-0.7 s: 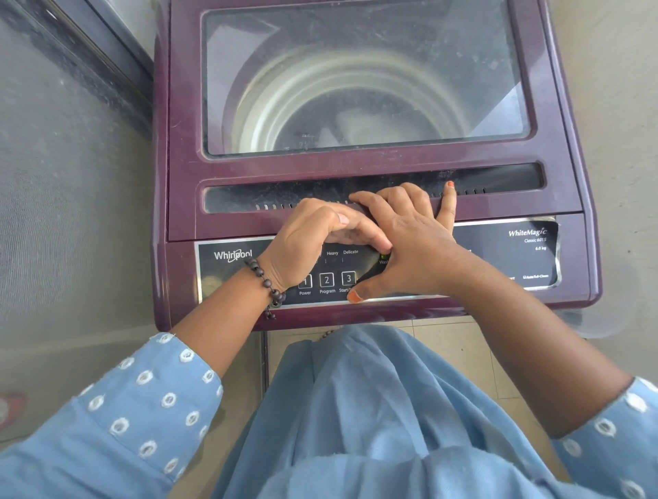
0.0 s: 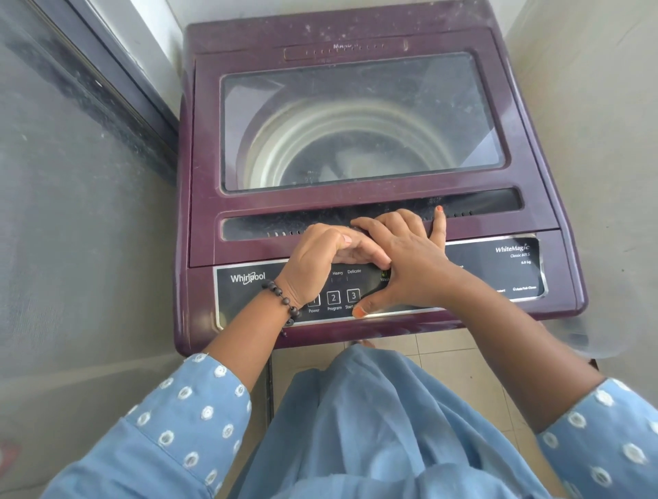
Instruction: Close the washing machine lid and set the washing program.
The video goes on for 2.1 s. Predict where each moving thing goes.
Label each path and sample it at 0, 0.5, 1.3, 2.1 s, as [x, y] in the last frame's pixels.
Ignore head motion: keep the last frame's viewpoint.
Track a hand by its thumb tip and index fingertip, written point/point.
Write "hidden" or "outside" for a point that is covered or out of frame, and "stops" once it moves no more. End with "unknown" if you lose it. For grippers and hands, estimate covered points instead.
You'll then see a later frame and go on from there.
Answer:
left hand: [345, 239]/[383, 258] [353, 247]/[391, 258] [357, 236]/[391, 253] [370, 221]/[392, 222]
right hand: [349, 309]/[352, 218] [342, 276]/[359, 223] [343, 276]/[355, 215] [380, 230]/[385, 200]

